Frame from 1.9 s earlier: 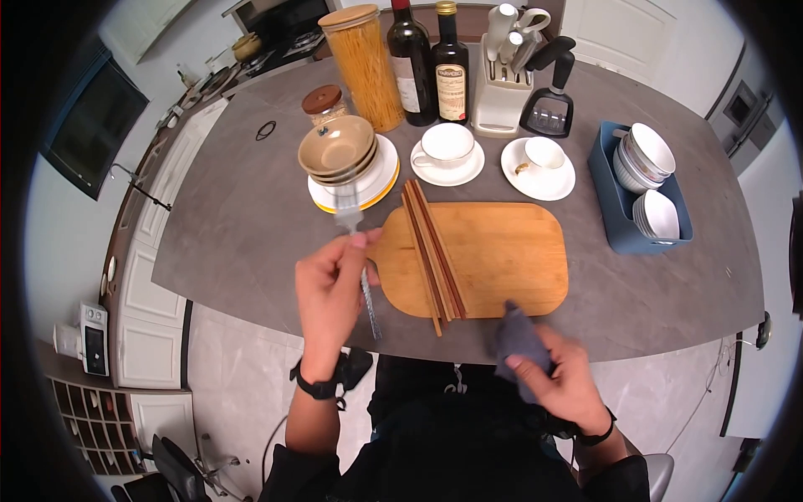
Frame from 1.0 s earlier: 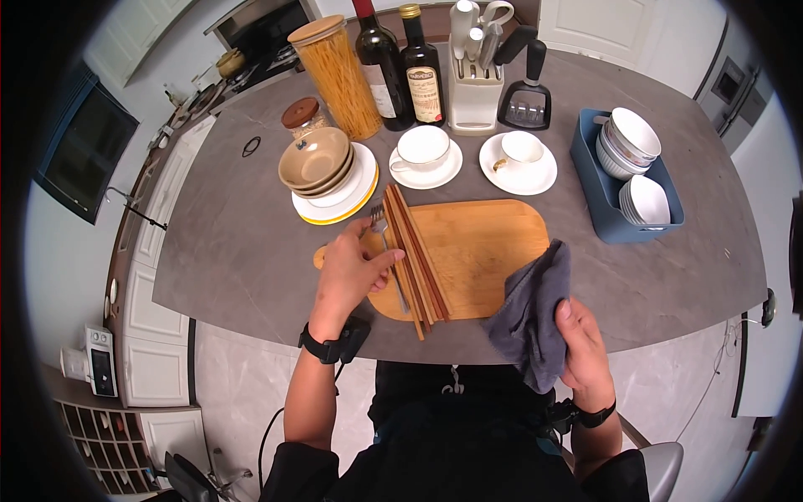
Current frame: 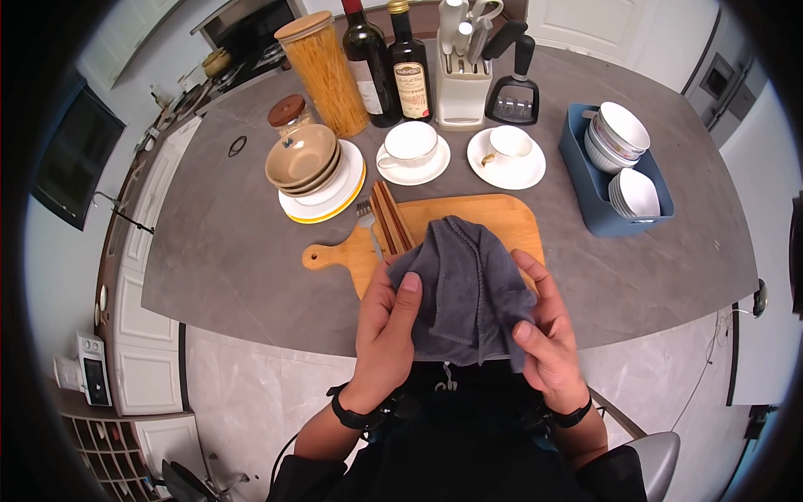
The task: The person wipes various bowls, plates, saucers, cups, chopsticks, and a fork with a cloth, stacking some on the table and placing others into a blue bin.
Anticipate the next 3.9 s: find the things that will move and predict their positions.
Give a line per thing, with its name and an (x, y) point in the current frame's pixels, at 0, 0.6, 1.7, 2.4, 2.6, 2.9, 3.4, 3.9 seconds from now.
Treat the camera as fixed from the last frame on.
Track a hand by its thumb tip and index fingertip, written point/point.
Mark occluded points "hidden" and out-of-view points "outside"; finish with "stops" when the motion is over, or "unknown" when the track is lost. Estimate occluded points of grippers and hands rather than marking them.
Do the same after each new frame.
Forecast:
grey-purple cloth: (462, 291) (496, 305) (488, 283) (570, 260) (500, 280) (553, 338) (619, 328) (641, 318)
left hand: (410, 273)/(423, 251) (457, 315)/(456, 264) (428, 282)/(471, 268) (476, 307)/(454, 253) (481, 290)/(490, 261) (525, 322)/(542, 297) (622, 287)/(614, 277) (622, 140)/(625, 141)
right hand: (523, 325)/(511, 256) (587, 291)/(545, 268) (451, 358)/(456, 322) (553, 306)/(566, 276) (500, 380)/(497, 333) (607, 312)/(614, 259) (641, 331)/(619, 292) (675, 326)/(650, 304)

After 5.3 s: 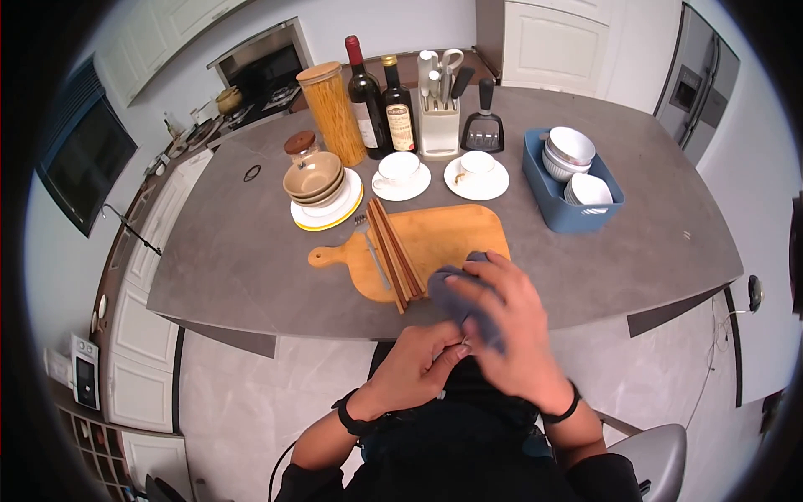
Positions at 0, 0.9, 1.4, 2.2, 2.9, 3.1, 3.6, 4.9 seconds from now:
grey-purple cloth: (464, 299) (456, 267) (502, 295) (503, 247) (482, 290) (497, 277) (576, 259) (569, 265)
white bowl with grey floral trim: (459, 324) (431, 276) (432, 261) (409, 277) (433, 273) (445, 261) (460, 227) (454, 220)
white bowl with orange flowers and red characters: (571, 147) (571, 147) (571, 147) (571, 147) (571, 147) (571, 147) (571, 147) (573, 128)
left hand: (458, 351)/(470, 336) (439, 319)/(446, 285) (423, 310)/(424, 293) (361, 282)/(394, 259) (462, 315)/(431, 234) (467, 302)/(446, 221) (439, 232)/(443, 220) (565, 128)/(565, 128)
right hand: (469, 325)/(460, 278) (434, 315)/(445, 258) (536, 298)/(510, 271) (519, 257)/(507, 234) (483, 273)/(454, 271) (529, 251)/(497, 243) (619, 256)/(590, 234) (580, 254)/(576, 245)

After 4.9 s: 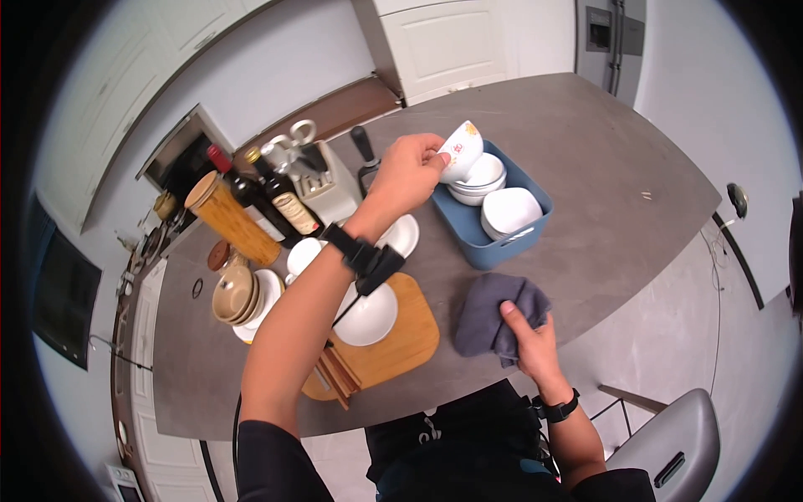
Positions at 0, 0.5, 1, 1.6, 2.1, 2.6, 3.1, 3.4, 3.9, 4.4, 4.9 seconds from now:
grey-purple cloth: (498, 316) (348, 370) (384, 341) (397, 393) (408, 439) (369, 390) (393, 402) (341, 386) (401, 369) (483, 329) (484, 323)
white bowl with orange flowers and red characters: (459, 152) (410, 245) (342, 381) (351, 338) (360, 390) (339, 400) (358, 391) (369, 406) (368, 402) (350, 304) (361, 305)
left hand: (445, 161)/(448, 158) (343, 396)/(347, 371) (322, 418)/(321, 401) (368, 392)/(369, 369) (369, 444)/(325, 353) (338, 425)/(340, 356) (389, 432)/(337, 358) (355, 429)/(354, 362) (383, 439)/(355, 358) (324, 313)/(329, 286) (341, 314)/(335, 296)
right hand: (506, 304)/(503, 287) (363, 406)/(323, 361) (378, 322)/(353, 326) (372, 382)/(367, 351) (386, 412)/(380, 395) (378, 416)/(349, 404) (379, 379)/(368, 367) (374, 470)/(340, 373) (400, 382)/(388, 345) (553, 302)/(482, 291) (495, 318)/(489, 294)

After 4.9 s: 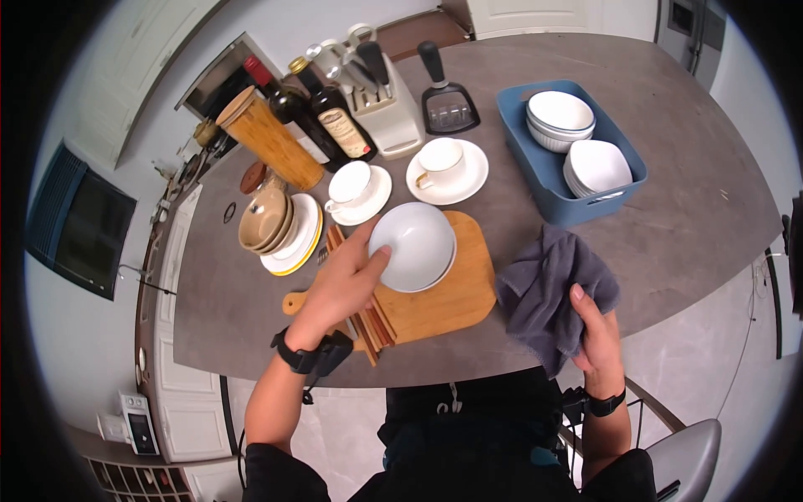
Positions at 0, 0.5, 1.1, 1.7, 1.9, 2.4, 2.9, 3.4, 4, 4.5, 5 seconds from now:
grey-purple cloth: (555, 294) (556, 295) (604, 263) (406, 332) (423, 335) (445, 385) (408, 367) (535, 328) (582, 285) (584, 288) (537, 295)
white bowl with blue rim and blue pattern: (560, 113) (570, 111) (514, 126) (380, 357) (354, 319) (389, 352) (369, 365) (369, 261) (401, 241) (398, 244) (382, 231)
left hand: (386, 254)/(380, 231) (560, 128)/(567, 118) (506, 140)/(511, 113) (363, 409)/(356, 385) (354, 383)/(340, 361) (376, 417)/(327, 306) (335, 380)/(398, 333) (342, 265)/(360, 247) (374, 253)/(383, 215) (380, 240)/(383, 216) (362, 227)/(370, 204)
right hand: (571, 291)/(564, 258) (573, 291)/(566, 257) (640, 283)/(616, 242) (401, 312)/(366, 283) (414, 324)/(401, 273) (411, 353)/(411, 322) (423, 406)/(389, 375) (597, 291)/(535, 263) (616, 267)/(603, 249) (610, 274)/(595, 254) (537, 254)/(532, 238)

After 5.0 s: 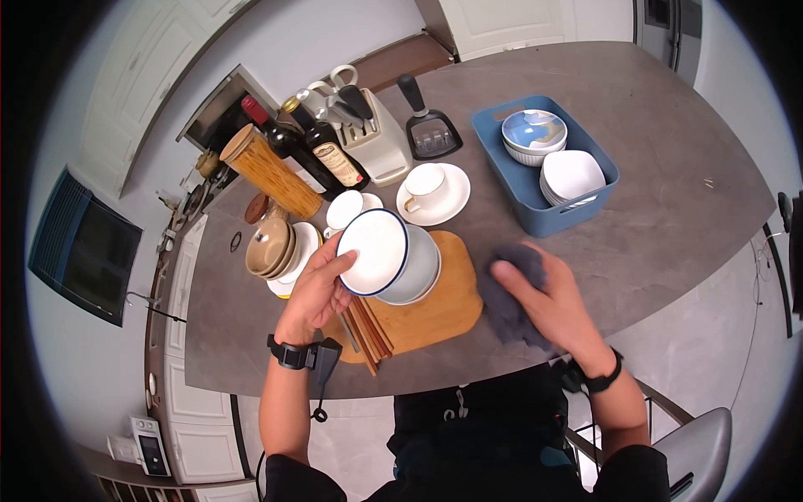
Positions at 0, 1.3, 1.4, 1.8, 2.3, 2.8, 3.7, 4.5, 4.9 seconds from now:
grey-purple cloth: (512, 299) (548, 303) (549, 296) (553, 290) (376, 382) (395, 383) (339, 390) (400, 376) (406, 363)
white bowl with blue rim and blue pattern: (373, 252) (401, 272) stops
white bowl with blue and beige interior: (533, 131) (533, 131) (540, 130) (530, 108) (462, 191) (348, 332) (352, 380) (337, 376) (395, 406)
left hand: (355, 249)/(362, 229) (507, 154)/(508, 141) (525, 144)/(530, 136) (517, 115)/(514, 114) (396, 398)/(399, 379) (348, 401)/(342, 386) (302, 358)/(363, 332) (384, 416)/(315, 336) (394, 424)/(391, 354)
right hand: (507, 262)/(504, 248) (559, 279)/(551, 270) (564, 274)/(553, 264) (576, 270)/(560, 256) (370, 393)/(347, 344) (377, 366)/(380, 312) (362, 420)/(322, 393) (401, 361)/(398, 316) (410, 369)/(396, 340)

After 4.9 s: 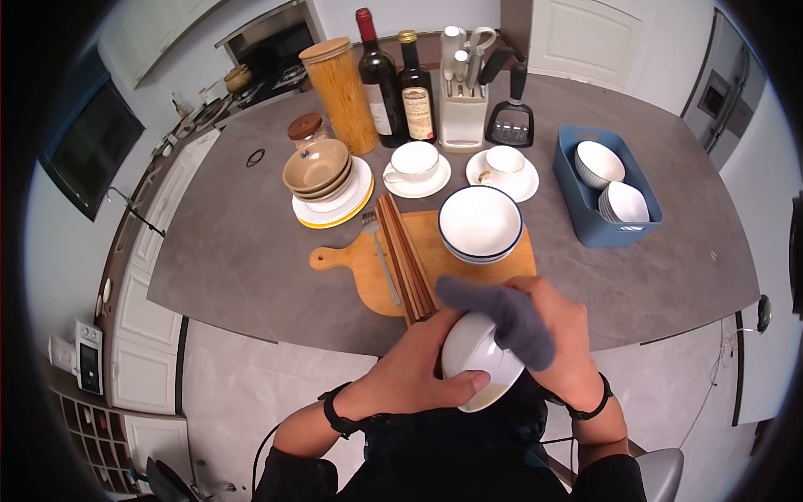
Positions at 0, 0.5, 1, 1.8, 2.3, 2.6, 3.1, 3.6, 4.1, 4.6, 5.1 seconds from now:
grey-purple cloth: (504, 316) (597, 275) (607, 274) (632, 270) (658, 270) (577, 342) (507, 350) (554, 349) (580, 307) (562, 257) (562, 257)
white bowl with blue and beige interior: (482, 361) (481, 197) (481, 213) stops
ribbed white bowl with dark rim: (598, 164) (598, 164) (598, 164) (607, 165) (630, 185) (507, 336) (494, 273) (498, 336) (454, 311) (494, 320) (608, 143)
left hand: (482, 381)/(483, 305) (443, 194)/(449, 171) (454, 199)/(456, 197) (590, 175)/(590, 172) (628, 203)/(626, 185) (511, 382)/(519, 370) (482, 351)/(489, 316) (503, 385)/(518, 364) (478, 387)/(402, 255) (507, 393)/(461, 277) (392, 307)/(328, 253)
right hand: (502, 324)/(505, 289) (606, 269)/(607, 259) (609, 270)/(606, 266) (623, 272)/(614, 259) (671, 303)/(639, 253) (547, 347)/(545, 278) (534, 324)/(499, 289) (524, 333)/(522, 309) (569, 298)/(570, 280) (538, 295)/(527, 304) (639, 137)/(639, 154)

